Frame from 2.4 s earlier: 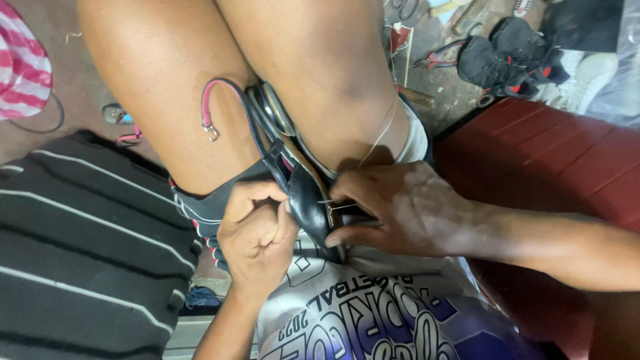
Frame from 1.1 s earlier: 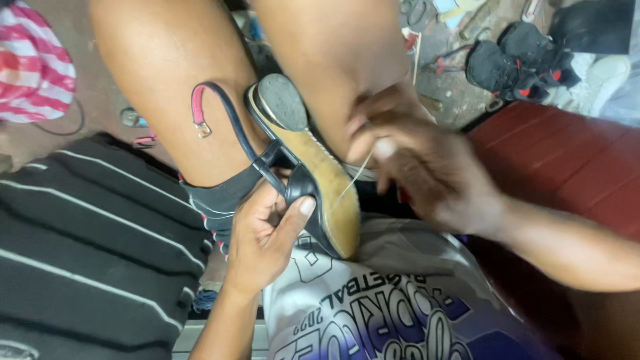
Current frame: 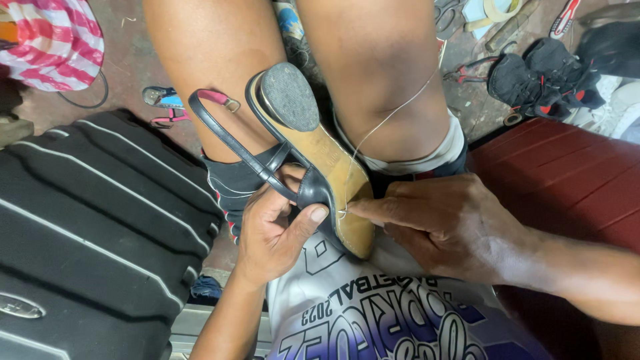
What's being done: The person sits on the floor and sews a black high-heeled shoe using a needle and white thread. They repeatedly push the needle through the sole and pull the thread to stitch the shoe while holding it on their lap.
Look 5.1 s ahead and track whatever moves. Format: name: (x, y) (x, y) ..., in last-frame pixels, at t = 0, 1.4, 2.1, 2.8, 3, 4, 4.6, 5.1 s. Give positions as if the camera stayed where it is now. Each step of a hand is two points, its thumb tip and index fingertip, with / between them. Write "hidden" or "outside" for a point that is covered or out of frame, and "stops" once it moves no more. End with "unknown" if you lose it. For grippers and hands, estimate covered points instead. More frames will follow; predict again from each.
black heeled slingback shoe: (315, 165) (329, 156) (330, 155) (331, 152) (330, 149) (330, 164) (324, 162) (330, 165)
sewing needle (stitching awl): (346, 210) hidden hidden hidden hidden (356, 193) (352, 190) (366, 192)
white thread: (385, 120) (391, 107) (389, 112) (389, 112) (391, 109) (399, 120) (393, 121) (392, 122)
left hand: (325, 210)/(321, 198) (340, 197)/(343, 176) (340, 193)/(340, 169) (338, 196)/(340, 166) (336, 200)/(338, 174) (262, 202)/(282, 206) (324, 203)/(328, 192) (329, 200)/(329, 193)
right hand: (385, 223)/(356, 204) (390, 193)/(363, 183) (381, 188)/(366, 180) (377, 191)/(371, 180) (370, 188)/(371, 182) (382, 199)/(366, 195) (391, 209)/(372, 192) (372, 203)/(398, 190)

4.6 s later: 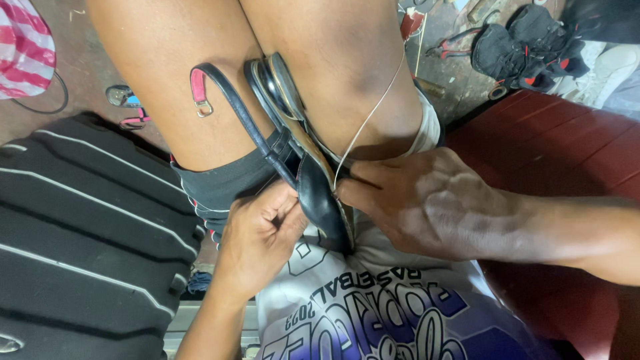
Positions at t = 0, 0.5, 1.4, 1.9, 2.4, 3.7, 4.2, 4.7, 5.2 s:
black heeled slingback shoe: (305, 162) (311, 165) (306, 151) (308, 156) (304, 148) (313, 156) (304, 157) (305, 164) (298, 158)
sewing needle (stitching awl): (335, 190) (349, 191) (374, 193) (359, 179) (344, 209) (393, 173) (343, 176) (335, 184) (328, 192)
white thread: (372, 115) (370, 118) (364, 151) (362, 164) (382, 137) (347, 156) (273, 203) (361, 157) (373, 136)
left hand: (308, 206)/(311, 193) (312, 202)/(312, 195) (369, 218)/(354, 191) (318, 210)/(310, 195) (356, 233)/(343, 150) (283, 202)/(279, 186) (226, 210)/(216, 242) (305, 205)/(297, 197) (298, 198)/(275, 225)
right hand: (376, 207)/(356, 191) (355, 203)/(381, 187) (393, 201)/(421, 178) (362, 216)/(355, 178) (364, 218)/(371, 210) (385, 203)/(359, 147) (326, 224)/(313, 159) (354, 232)/(341, 139) (342, 224)/(353, 186)

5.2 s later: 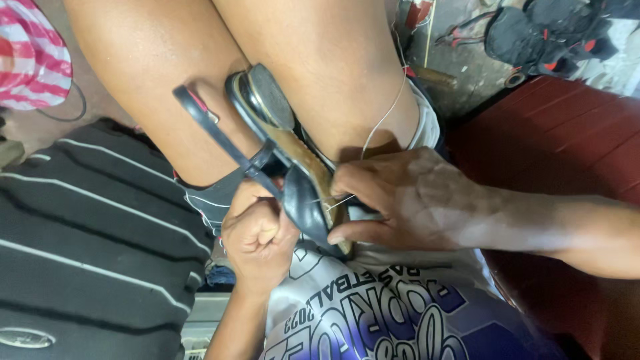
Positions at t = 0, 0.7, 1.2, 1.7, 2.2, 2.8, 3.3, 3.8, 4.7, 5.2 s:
black heeled slingback shoe: (292, 168) (300, 169) (294, 168) (281, 182) (280, 183) (301, 175) (303, 170) (311, 161) (310, 156) (310, 156)
sewing needle (stitching awl): (322, 201) (343, 155) (327, 195) (312, 234) (311, 237) (326, 207) (335, 192) hidden hidden hidden
white thread: (368, 142) (377, 124) (377, 107) (359, 154) (358, 141) (352, 115) (352, 115) (352, 115) (352, 115) (355, 109)
left hand: (295, 206)/(273, 233) (320, 213)/(317, 200) (303, 199)/(302, 197) (283, 233)/(290, 220) (285, 233)/(290, 224) (300, 209)/(298, 200) (310, 216)/(312, 189) (319, 209)/(317, 186) (318, 197)/(316, 176) (317, 198)/(316, 174)
right hand: (334, 233)/(347, 193) (329, 178)/(350, 193) (359, 156)/(339, 173) (365, 235)/(325, 226) (359, 239)/(323, 230) (370, 240)/(338, 195) (390, 212)/(341, 184) (389, 202)/(337, 183) (361, 183)/(342, 178) (370, 189)/(354, 181)

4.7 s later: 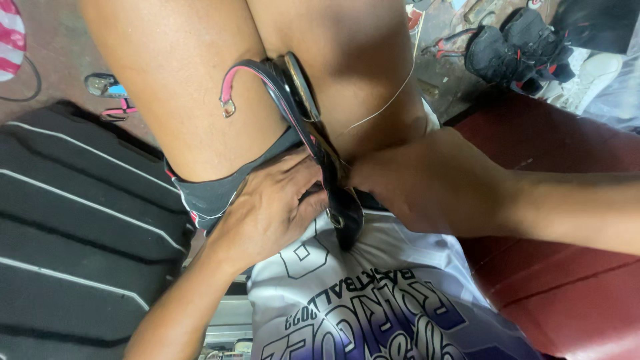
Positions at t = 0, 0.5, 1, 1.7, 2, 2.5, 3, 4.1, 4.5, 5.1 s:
black heeled slingback shoe: (320, 158) (320, 158) (320, 157) (324, 159) (319, 171) (312, 173) (313, 170) (322, 177) (319, 165) (315, 170)
sewing needle (stitching awl): hidden hidden hidden (361, 188) (354, 203) (347, 206) hidden (382, 197) (381, 206) (371, 219)
white thread: (378, 112) (380, 115) (380, 115) (263, 205) (303, 231) (378, 128) (383, 120) (368, 189) (394, 120) (416, 167)
left hand: (325, 202)/(325, 180) (324, 203)/(325, 178) (324, 203)/(325, 180) (238, 213)/(224, 197) (283, 229)/(280, 230) (306, 207)/(311, 198) (310, 209)/(315, 203) (343, 230)/(316, 209) (371, 223)/(385, 202) (337, 238)/(350, 193)
right hand: (373, 192)/(354, 184) (379, 197)/(365, 188) (370, 198)/(360, 186) (379, 193)/(364, 189) (379, 204)/(362, 198) (374, 207)/(354, 202) (359, 211)/(361, 191) (409, 210)/(441, 184) (404, 223)/(425, 191) (386, 235)/(393, 231)

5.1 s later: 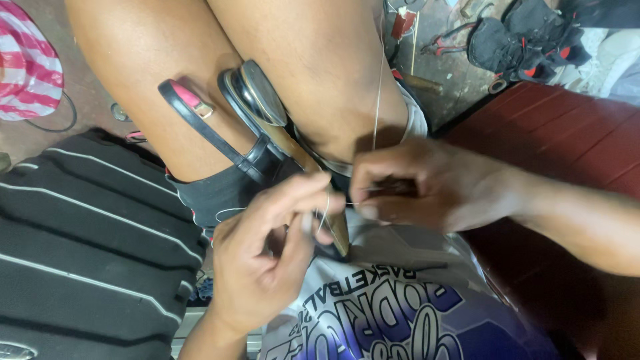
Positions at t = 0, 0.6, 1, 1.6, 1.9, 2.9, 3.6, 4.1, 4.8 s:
black heeled slingback shoe: (285, 158) (281, 150) (273, 147) (297, 169) (298, 163) (294, 165) stops
sewing needle (stitching awl): (350, 204) (429, 51) (404, 103) (369, 174) (337, 170) (336, 163) (320, 196) (325, 172) (332, 137)
white thread: (374, 145) (362, 130) (346, 136) (353, 172) (352, 178) (258, 206) (352, 138) (342, 179) (364, 101)
left hand: (312, 221)/(316, 176) (340, 229)/(309, 134) (341, 226)/(305, 129) (267, 200)/(264, 182) (290, 194)/(276, 218) (195, 210)/(186, 218) (301, 205)/(290, 216) (302, 210)/(292, 198) (302, 210)/(292, 184)
right hand: (365, 218)/(373, 214) (455, 99)/(437, 75) (432, 164)/(405, 140) (364, 213)/(338, 146) (317, 229)/(313, 153) (320, 222)/(306, 153) (344, 246)/(320, 155) (366, 157)/(379, 176) (324, 154)/(339, 179)

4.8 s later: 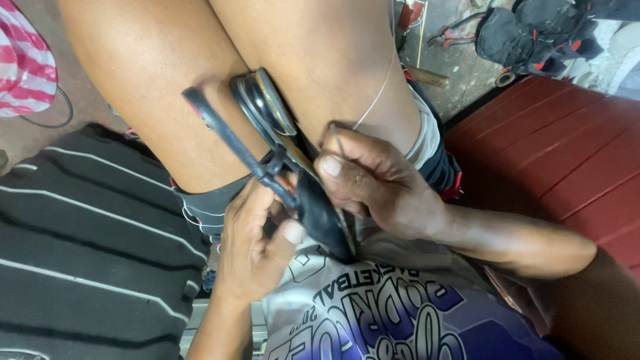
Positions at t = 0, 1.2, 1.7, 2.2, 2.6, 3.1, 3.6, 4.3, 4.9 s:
black heeled slingback shoe: (295, 170) (280, 177) (288, 172) (304, 164) (307, 161) (311, 155) (309, 158) (310, 152) (305, 154)
sewing needle (stitching awl): (338, 143) (309, 228) (320, 211) (337, 191) (340, 184) hidden hidden hidden hidden
white thread: (372, 105) (307, 133) (344, 122) (344, 122) (344, 122) (344, 122) (344, 122) (357, 117) (353, 114)
left hand: (305, 215)/(295, 188) (280, 224)/(282, 214) (291, 210)/(285, 200) (311, 211)/(304, 190) (308, 213)/(304, 189) (311, 205)/(312, 181) (308, 207)/(312, 183) (307, 206)/(311, 182) (307, 205)/(306, 181)
right hand: (330, 162)/(345, 186) (361, 233)/(323, 218) (371, 223)/(329, 197) (392, 207)/(339, 177) (384, 197)/(344, 186) (372, 188)/(340, 181) (364, 188)/(335, 182) (356, 192)/(343, 185) (340, 190)/(340, 183)

